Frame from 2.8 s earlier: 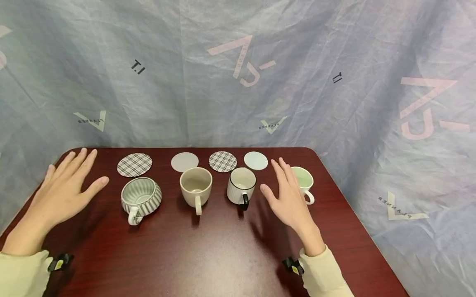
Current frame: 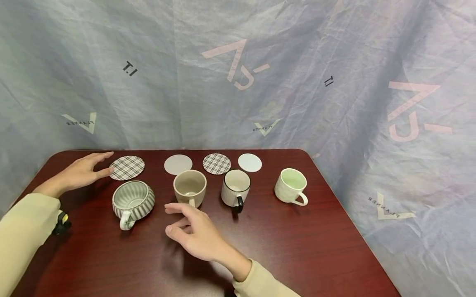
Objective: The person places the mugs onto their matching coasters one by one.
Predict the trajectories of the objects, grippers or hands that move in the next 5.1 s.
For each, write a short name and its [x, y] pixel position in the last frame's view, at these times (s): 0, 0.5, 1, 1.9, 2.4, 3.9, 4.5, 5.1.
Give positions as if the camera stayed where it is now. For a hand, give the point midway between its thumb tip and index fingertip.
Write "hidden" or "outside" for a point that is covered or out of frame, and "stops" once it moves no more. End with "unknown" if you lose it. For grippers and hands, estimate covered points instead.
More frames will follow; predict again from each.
right hand: [165, 219] [156, 225] [153, 227] [150, 226] [143, 224] [121, 226] [118, 225] [122, 222]

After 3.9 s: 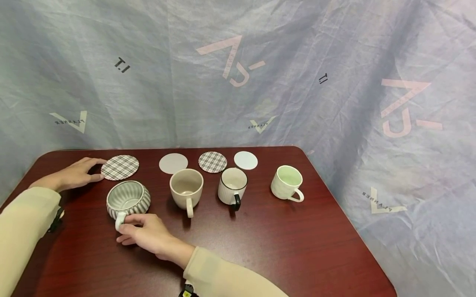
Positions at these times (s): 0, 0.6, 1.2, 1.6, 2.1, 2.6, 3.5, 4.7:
gray-green ribbed mug: [129, 201] [128, 201] [130, 199] [130, 198] [132, 189] [132, 179] [130, 165] [123, 158]
right hand: [116, 227] [113, 227] [117, 224] [122, 218] [124, 211] [124, 200] [121, 183] [115, 176]

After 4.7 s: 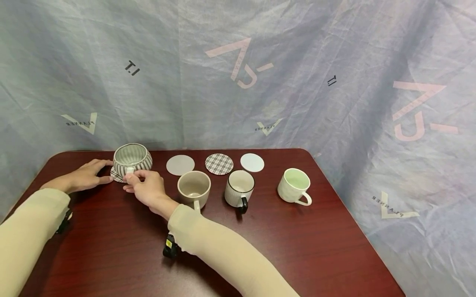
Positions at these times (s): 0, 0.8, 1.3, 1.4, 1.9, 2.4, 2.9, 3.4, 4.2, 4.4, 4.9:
left hand: [112, 172] [110, 171] [111, 171] [111, 170] [110, 170] [111, 171] [109, 171] [110, 172] [111, 171] [109, 170] [106, 160]
right hand: [124, 177] [120, 177] [119, 177] [119, 177] [116, 177] [112, 177] [114, 176] [116, 175] [122, 177] [122, 177] [131, 170]

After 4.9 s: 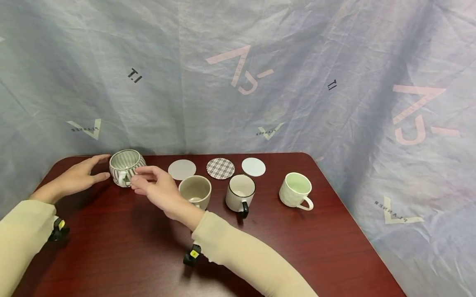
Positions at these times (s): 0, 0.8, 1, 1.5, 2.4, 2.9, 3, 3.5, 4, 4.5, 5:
left hand: [109, 164] [116, 153] [123, 152] [142, 151] [167, 157] [172, 160] [173, 160] [174, 163] stops
right hand: [132, 175] [169, 168] [182, 168] [207, 171] [222, 180] [224, 183] [224, 184] [225, 183] [222, 186] [219, 187] [217, 189]

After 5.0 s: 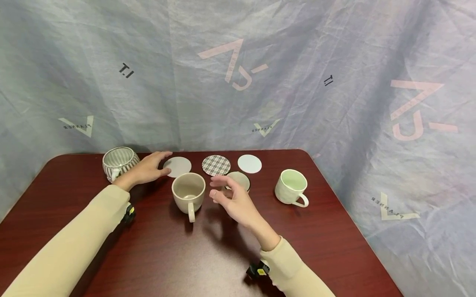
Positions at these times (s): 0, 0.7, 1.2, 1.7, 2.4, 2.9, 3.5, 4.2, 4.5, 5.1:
right hand: [210, 187] [210, 188] [210, 189] [209, 189] [209, 190] [207, 191] [204, 195] [200, 204] [198, 208] [190, 216]

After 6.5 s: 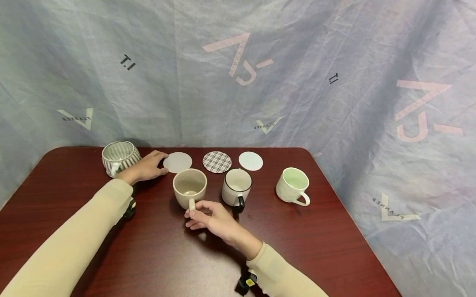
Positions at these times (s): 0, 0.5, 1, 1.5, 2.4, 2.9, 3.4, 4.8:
beige mug: [190, 189] [190, 189] [190, 188] [190, 188] [191, 187] [189, 188] [191, 183] [185, 163]
right hand: [188, 214] [187, 214] [188, 214] [188, 214] [190, 212] [190, 211] [192, 207] [184, 183]

